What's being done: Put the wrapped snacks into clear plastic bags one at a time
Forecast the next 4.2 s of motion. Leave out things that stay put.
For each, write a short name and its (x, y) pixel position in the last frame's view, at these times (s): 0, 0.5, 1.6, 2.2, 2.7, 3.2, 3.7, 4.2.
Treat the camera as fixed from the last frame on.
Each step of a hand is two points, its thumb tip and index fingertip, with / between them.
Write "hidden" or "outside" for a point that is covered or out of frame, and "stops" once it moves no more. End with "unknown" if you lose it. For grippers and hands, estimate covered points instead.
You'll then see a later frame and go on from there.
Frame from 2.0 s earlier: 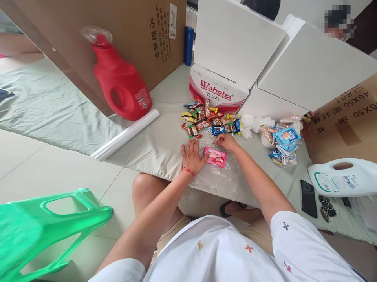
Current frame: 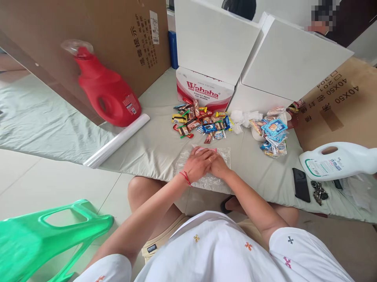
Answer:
clear plastic film sheet: (204, 168) (202, 169) (207, 166) (207, 168) (206, 169) (207, 169) (209, 159) (208, 157)
left hand: (209, 163)/(217, 157) (188, 156)/(190, 152) (206, 157)/(209, 154) (205, 158)/(209, 154) (203, 159)/(209, 156) (204, 159)/(209, 156) (204, 150)/(208, 155) (207, 161)/(208, 158)
right hand: (203, 162)/(197, 157) (204, 162)/(197, 161) (227, 154)/(230, 143) (228, 167)/(227, 166) (212, 185)/(209, 187) (213, 178)/(210, 181) (217, 155)/(213, 156) (216, 146)/(214, 148)

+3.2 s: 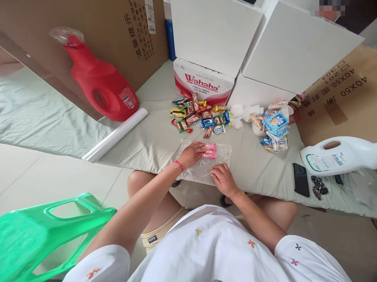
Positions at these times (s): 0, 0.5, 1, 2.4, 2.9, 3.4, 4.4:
pink snack packet: (208, 151) (208, 151) (208, 151) (201, 149) (199, 149) (199, 148) (195, 148)
clear plastic film sheet: (206, 164) (207, 153) (207, 152) (197, 149) (197, 149) (198, 149) (194, 149)
left hand: (203, 154)/(208, 151) (203, 144)/(207, 150) (206, 156)/(208, 153) (179, 133)/(183, 138) (177, 144)/(177, 148) (186, 142)/(181, 137) (183, 142)/(180, 143)
right hand: (212, 173)/(208, 175) (216, 150)/(212, 151) (216, 141)/(214, 143) (208, 157)/(199, 151) (208, 157)/(199, 151) (207, 157)/(199, 151) (195, 154)/(192, 145)

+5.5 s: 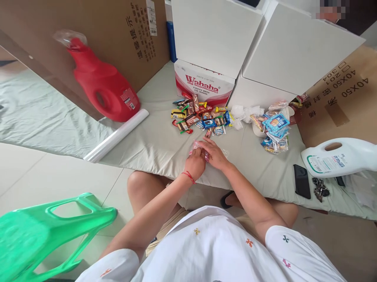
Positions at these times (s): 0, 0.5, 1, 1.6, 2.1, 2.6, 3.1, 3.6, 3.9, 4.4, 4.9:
clear plastic film sheet: (204, 154) (201, 152) (205, 153) (214, 155) (214, 155) (215, 155) (215, 155) (204, 152) stops
left hand: (203, 157)/(206, 151) (203, 161)/(206, 151) (200, 148)/(204, 142) (204, 152)/(206, 144) (204, 152)/(206, 144) (204, 153)/(207, 145) (205, 153)/(207, 145) (204, 155)/(206, 147) (196, 151)/(202, 144) (199, 147)/(203, 144) (199, 145)/(203, 144)
right hand: (208, 152)/(197, 142) (203, 152)/(197, 145) (206, 154)/(200, 144) (221, 154)/(224, 156) (220, 153)/(224, 156) (231, 154)/(232, 156) (224, 151)/(226, 155) (202, 146)/(202, 148) (199, 156)/(198, 149) (195, 169)/(197, 152) (206, 166)/(201, 156)

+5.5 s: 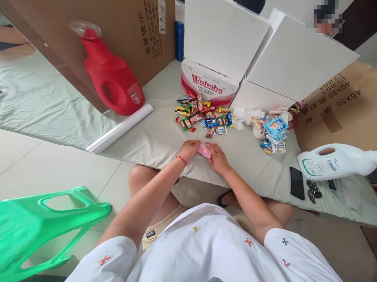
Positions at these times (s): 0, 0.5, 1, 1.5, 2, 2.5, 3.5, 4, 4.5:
pink snack packet: (204, 150) (216, 158) (236, 160) (260, 147) (265, 148) stops
clear plastic film sheet: (204, 150) (216, 158) (236, 160) (260, 147) (265, 148) stops
clear plastic film sheet: (238, 125) (238, 125) (238, 125) (238, 125) (238, 125) (238, 125) (220, 161) (218, 157) (219, 157)
left hand: (200, 138)/(201, 146) (216, 157)/(214, 155) (208, 160)/(208, 157) (204, 165)/(207, 167) (203, 166)/(207, 167) (203, 166)/(207, 167) (214, 161)/(211, 158) (214, 157)/(211, 160) (212, 156)/(209, 160)
right hand: (204, 156)/(203, 143) (217, 155)/(219, 152) (238, 160)/(237, 159) (261, 144)/(261, 147) (271, 145)/(271, 146) (254, 152)/(254, 150) (221, 166)/(220, 166) (224, 163)/(222, 163) (226, 160)/(226, 161)

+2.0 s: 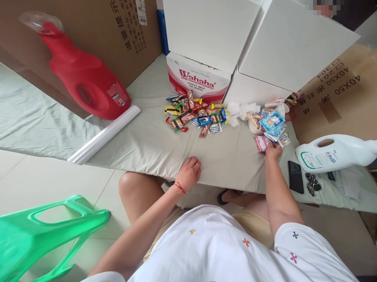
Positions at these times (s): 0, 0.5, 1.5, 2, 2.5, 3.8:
clear plastic film sheet: (233, 121) (233, 121) (215, 162) (213, 158) (213, 158) (220, 167)
left hand: (198, 167)/(202, 169) (198, 167)/(202, 168) (209, 162)/(206, 159) (208, 157)/(206, 161) (206, 157)/(204, 161) (206, 159)/(206, 164)
right hand: (268, 140)/(269, 141) (251, 148)/(251, 146) (216, 166)/(217, 166) (220, 163)/(217, 162) (222, 160)/(221, 161) (236, 167)/(236, 168)

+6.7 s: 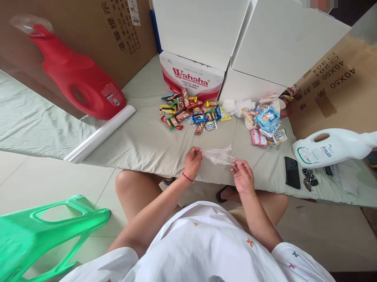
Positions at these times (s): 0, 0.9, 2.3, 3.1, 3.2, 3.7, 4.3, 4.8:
clear plastic film sheet: (217, 156) (219, 164) (223, 167) (211, 155) (212, 155) (214, 153) (208, 152) (209, 157)
left hand: (202, 151)/(201, 153) (210, 154)/(207, 161) (199, 158)/(193, 160) (179, 139)/(173, 145) (186, 146)/(186, 158) (198, 149)/(193, 155) (178, 149)/(179, 141) (187, 171)/(192, 172)
right hand: (239, 162)/(238, 164) (243, 163)/(244, 167) (253, 162)/(254, 163) (224, 154)/(225, 156) (221, 154)/(222, 156) (230, 153)/(231, 155) (232, 156)/(233, 158) (234, 157)/(235, 160)

